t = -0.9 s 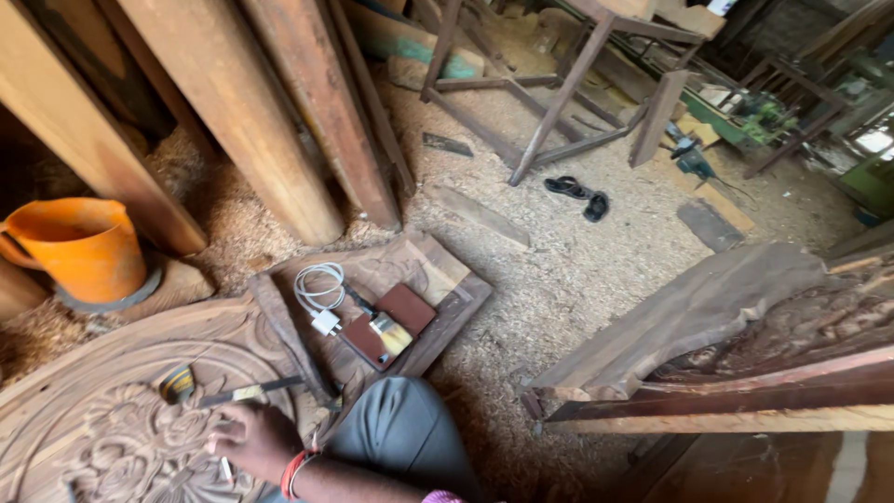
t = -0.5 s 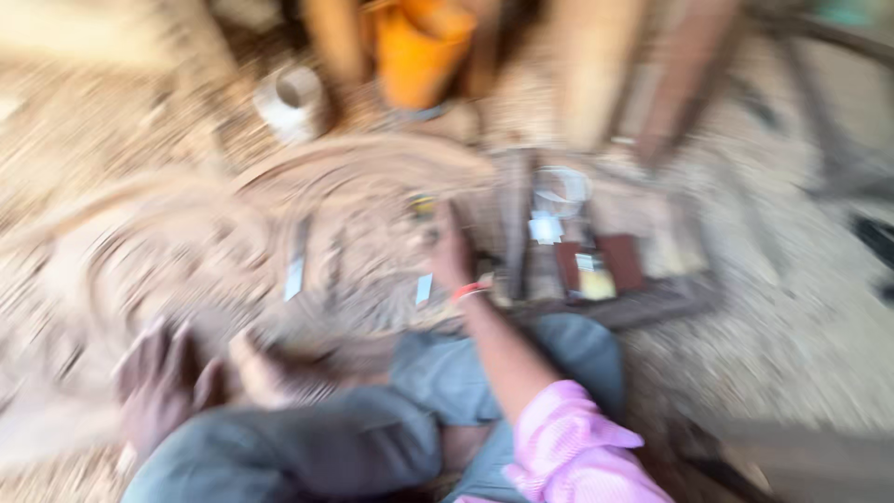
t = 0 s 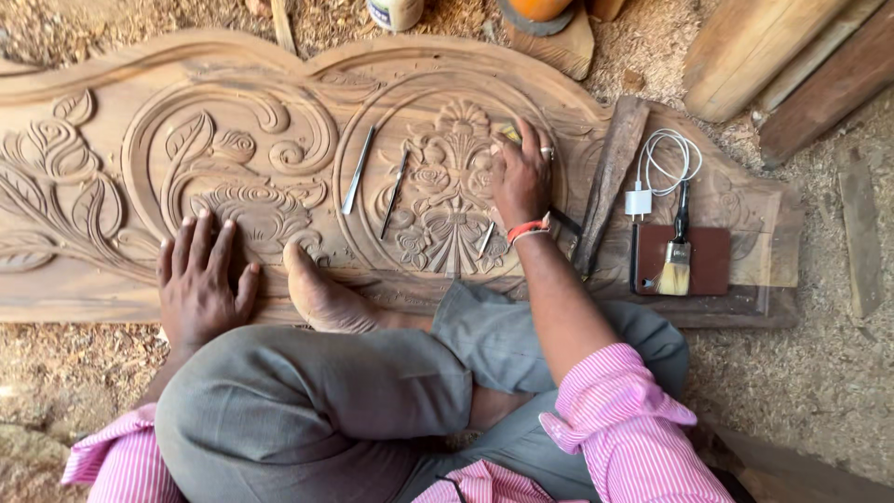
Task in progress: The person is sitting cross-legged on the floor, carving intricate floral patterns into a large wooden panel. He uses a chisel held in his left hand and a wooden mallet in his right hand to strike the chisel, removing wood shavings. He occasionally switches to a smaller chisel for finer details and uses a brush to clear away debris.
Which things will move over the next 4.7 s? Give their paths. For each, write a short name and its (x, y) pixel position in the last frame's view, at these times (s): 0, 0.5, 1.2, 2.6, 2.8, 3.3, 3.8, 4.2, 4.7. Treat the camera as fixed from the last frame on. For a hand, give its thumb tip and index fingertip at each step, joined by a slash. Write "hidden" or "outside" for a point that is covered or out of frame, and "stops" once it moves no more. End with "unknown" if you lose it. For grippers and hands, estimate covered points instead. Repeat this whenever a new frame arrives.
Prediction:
yellow and dark sandpaper piece: (508, 136) (396, 210) (408, 212) (409, 206) (406, 218) (400, 205) (529, 181) (534, 183) (540, 186)
left hand: (254, 265)/(227, 221) (245, 265)/(221, 223) (244, 261)/(220, 221) (240, 263)/(220, 224) (235, 254)/(214, 214) (238, 261)/(219, 225) (234, 261)/(215, 226) (233, 267)/(215, 233) (232, 267)/(214, 234)
right hand: (498, 155)/(496, 138) (424, 223)/(416, 211) (433, 229)/(421, 211) (424, 217)/(414, 207) (424, 221)/(406, 208) (412, 228)/(407, 221) (526, 187)/(542, 158) (491, 206)/(505, 194) (498, 185)/(509, 184)

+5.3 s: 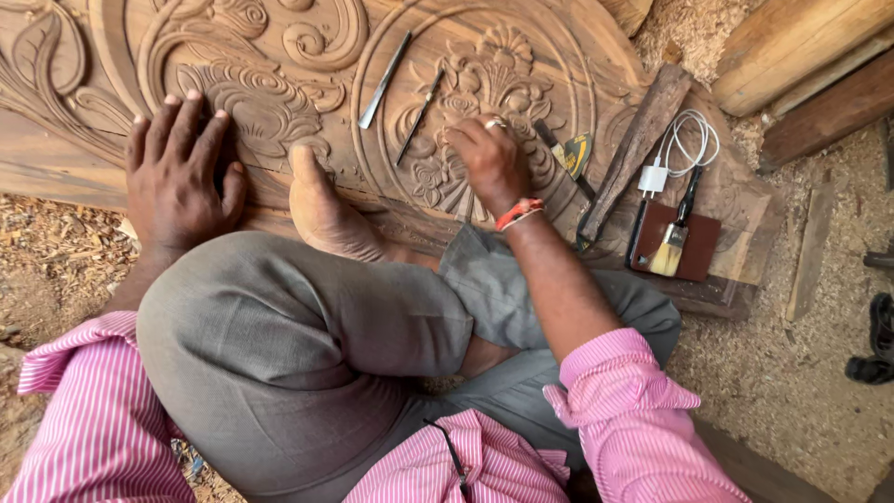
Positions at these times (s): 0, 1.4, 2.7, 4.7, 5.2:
long wooden mallet stick: (634, 154) (695, 159) (654, 182) hidden hidden
thin dark chisel: (419, 116) (419, 116) (437, 81) (444, 127) (447, 131)
left hand: (233, 166)/(216, 120) (404, 78)/(388, 72) (451, 102)/(449, 96) (449, 111)/(449, 116) (445, 113)/(445, 120)
right hand: (464, 141)/(449, 135) (604, 182)/(634, 176) (620, 148)/(616, 155) unknown

